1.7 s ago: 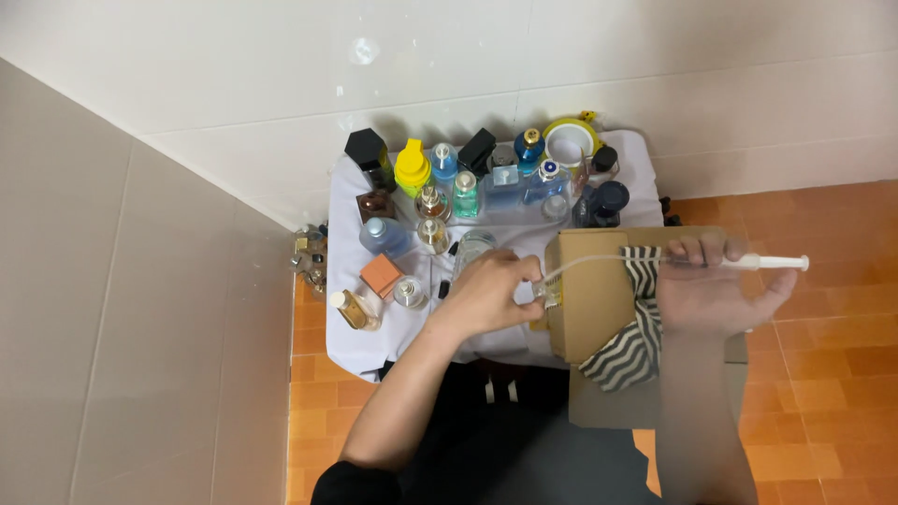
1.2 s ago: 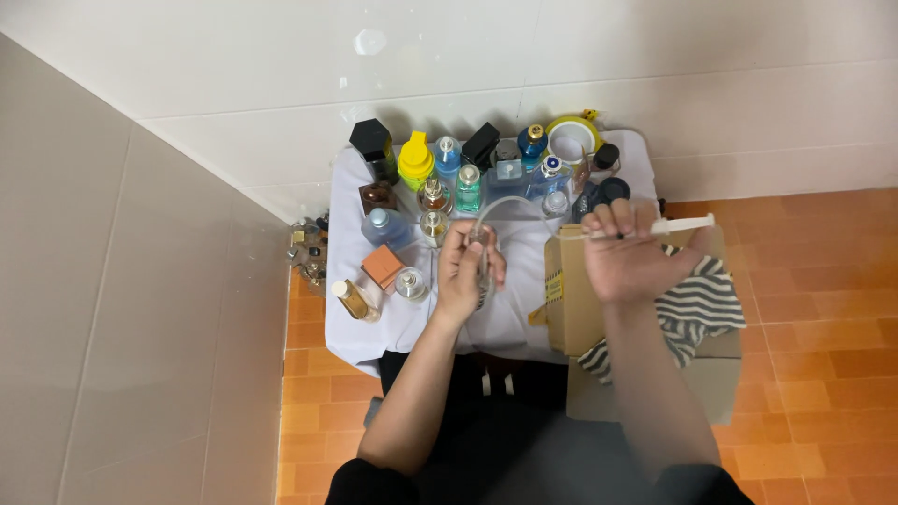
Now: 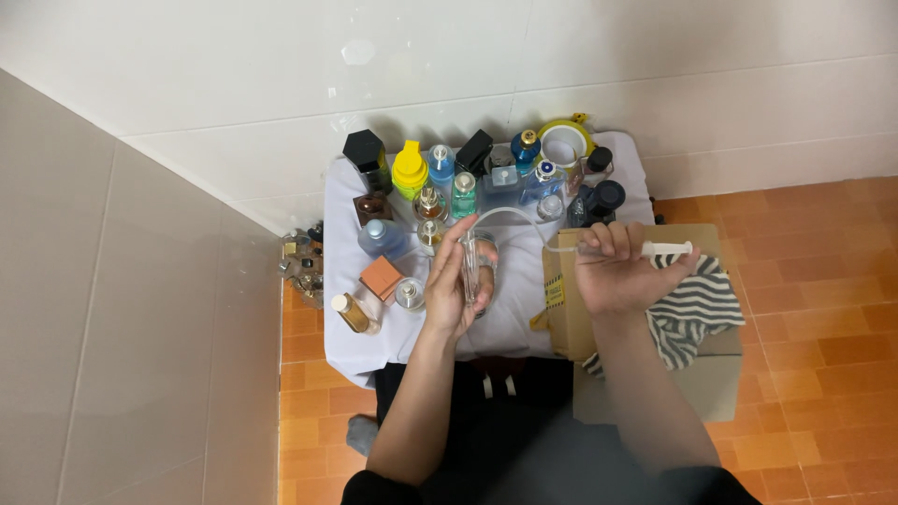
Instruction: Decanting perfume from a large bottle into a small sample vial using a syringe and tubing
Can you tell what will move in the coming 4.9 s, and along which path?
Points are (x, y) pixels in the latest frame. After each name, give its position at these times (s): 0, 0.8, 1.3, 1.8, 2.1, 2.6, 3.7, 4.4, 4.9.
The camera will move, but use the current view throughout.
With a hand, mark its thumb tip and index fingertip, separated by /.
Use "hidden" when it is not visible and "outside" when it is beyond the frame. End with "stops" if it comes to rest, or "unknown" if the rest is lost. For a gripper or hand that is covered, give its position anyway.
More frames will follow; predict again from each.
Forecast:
small clear glass sample vial: (470, 271) (478, 264) (488, 263) (472, 262) (466, 265) (470, 269) stops
left hand: (456, 246)/(472, 217) (463, 245)/(480, 217) (478, 244)/(493, 216) (462, 244)/(474, 216) (453, 248)/(464, 220) (457, 252)/(470, 225) (480, 264)/(470, 220) (460, 249)/(472, 222) (461, 250)/(472, 223)

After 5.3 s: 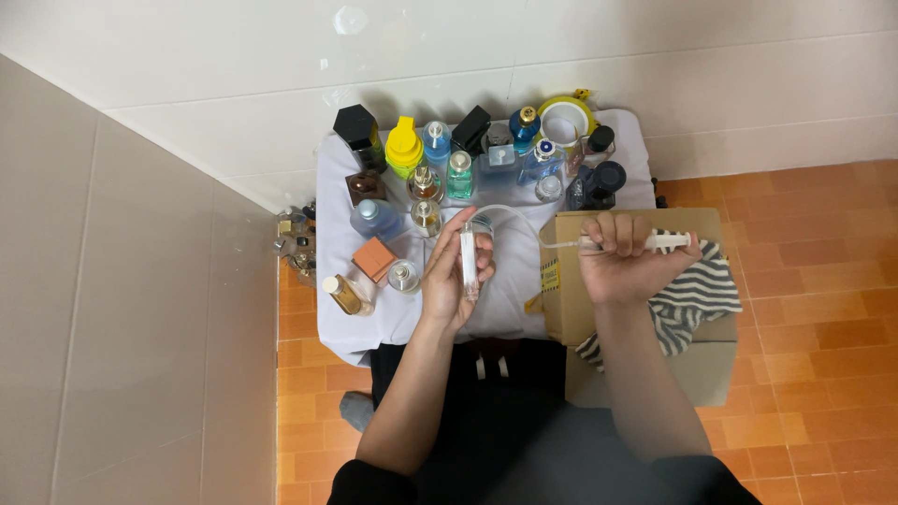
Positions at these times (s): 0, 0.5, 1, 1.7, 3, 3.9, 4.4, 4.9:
white syringe with clear tubing: (633, 243) (628, 242) (623, 244) (620, 243) (620, 240) (620, 235) (628, 213) (678, 214)
left hand: (457, 236)/(470, 209) (450, 238)/(462, 208) (441, 245)/(453, 216) (442, 243)/(454, 215) (446, 244)/(458, 216) (446, 243)/(459, 216) (438, 240)/(453, 212) (441, 230)/(461, 202)
right hand: (695, 237)/(644, 255) (690, 232)/(641, 254) (684, 231)/(636, 257) (676, 231)/(635, 256) (667, 226)/(640, 249) (672, 220)/(638, 238) (606, 221)/(634, 203) (660, 213)/(687, 209)

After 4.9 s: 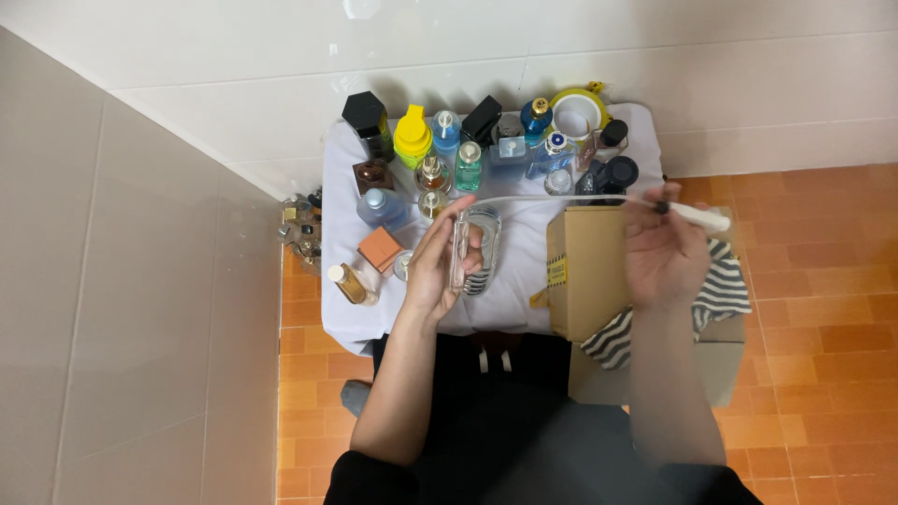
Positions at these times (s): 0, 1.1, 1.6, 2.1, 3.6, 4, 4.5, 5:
white syringe with clear tubing: (690, 215) (698, 218) (690, 211) (702, 212) (703, 218) (707, 215) (713, 221) (718, 251)
small clear glass sample vial: (459, 252) (492, 201) (525, 240) (540, 269) (532, 253) stops
left hand: (448, 224)/(469, 196) (483, 182)/(503, 152) (532, 251)/(539, 227) (544, 284)/(547, 266) (541, 292)/(541, 252) (586, 290)/(565, 259) (616, 359)/(631, 344) (534, 274)/(546, 266)
right hand: (672, 213)/(700, 209) (685, 217)/(699, 205) (679, 214)/(698, 203) (684, 216)/(708, 200) (686, 221)/(705, 208) (698, 224)/(706, 198) (704, 239)/(709, 207) (743, 271)/(731, 234)

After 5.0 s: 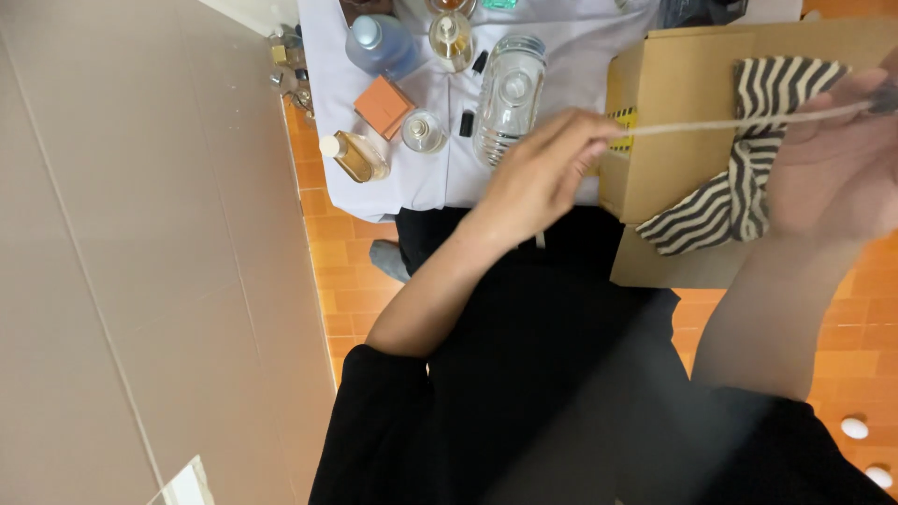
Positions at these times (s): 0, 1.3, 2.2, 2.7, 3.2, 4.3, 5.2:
white syringe with clear tubing: (887, 97) (875, 82) (608, 71) (586, 79) (591, 81) (590, 92) (590, 90)
left hand: (598, 150)/(619, 141) (541, 89)/(539, 82) (529, 103)/(531, 66) (530, 109)/(533, 70) (572, 114)/(570, 64) (576, 104)/(576, 76) (579, 107)/(577, 78)
right hand: outside outside (630, 76)/(618, 49) (590, 88)/(589, 66) (597, 87)/(596, 65) (627, 106)/(636, 84) (639, 90)/(637, 72)

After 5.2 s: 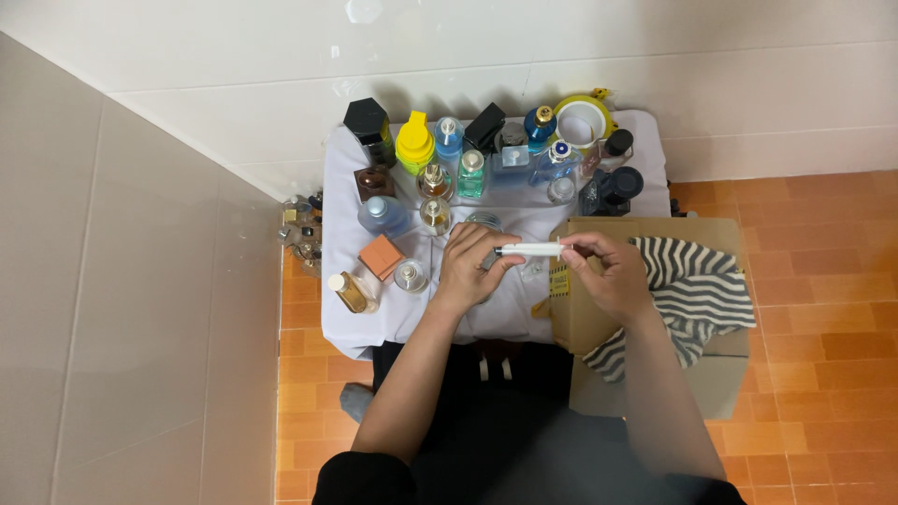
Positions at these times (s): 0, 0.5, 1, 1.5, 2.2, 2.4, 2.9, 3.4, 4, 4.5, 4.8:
white syringe with clear tubing: (532, 248) (533, 251) (536, 251) (539, 252) (540, 249) (539, 251) (549, 244) (561, 237) (602, 230) (659, 197) (670, 198)
left hand: (524, 258)/(522, 240) (524, 259)/(520, 242) (526, 259)/(522, 242) (526, 259)/(523, 242) (524, 258)/(519, 241) (524, 257)/(521, 241) (521, 256)/(525, 234) (508, 243)/(519, 229) (513, 245)/(520, 228) (494, 222)/(501, 203) (497, 225)/(499, 208)
right hand: (564, 251)/(561, 240) (569, 255)/(565, 247) (575, 258)/(572, 248) (578, 258)/(577, 249) (566, 258)/(565, 239) (563, 257)/(560, 238) (573, 248)/(576, 235) (583, 247)/(591, 222) (601, 237)/(600, 222) (665, 205)/(664, 189) (679, 207)/(673, 187)

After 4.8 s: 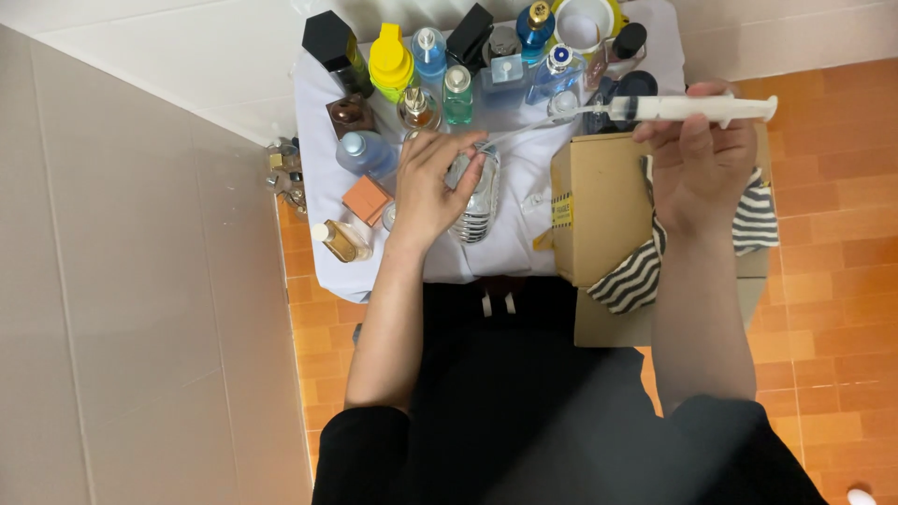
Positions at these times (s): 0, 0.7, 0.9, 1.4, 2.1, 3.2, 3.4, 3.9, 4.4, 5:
white syringe with clear tubing: (688, 108) (768, 118) (785, 128) (786, 155) (784, 161) (780, 160) (780, 150) (777, 160) (759, 175) (794, 160)
left hand: (483, 157)/(485, 138) (501, 162)/(500, 156) (526, 159)/(522, 154) (559, 176)/(546, 172) (556, 179)/(539, 184) (547, 199)/(537, 192) (543, 194)/(537, 191) (549, 207)/(550, 196) (547, 214)/(545, 208) (555, 231)/(564, 191)
right hand: (699, 118)/(692, 94) (802, 122)/(780, 94) (817, 136)/(775, 115) (812, 159)/(790, 143) (806, 159)/(788, 151) (810, 160)/(791, 135) (798, 152)/(789, 127) (795, 160)/(786, 144) (756, 165)/(767, 161) (780, 152)/(788, 152)

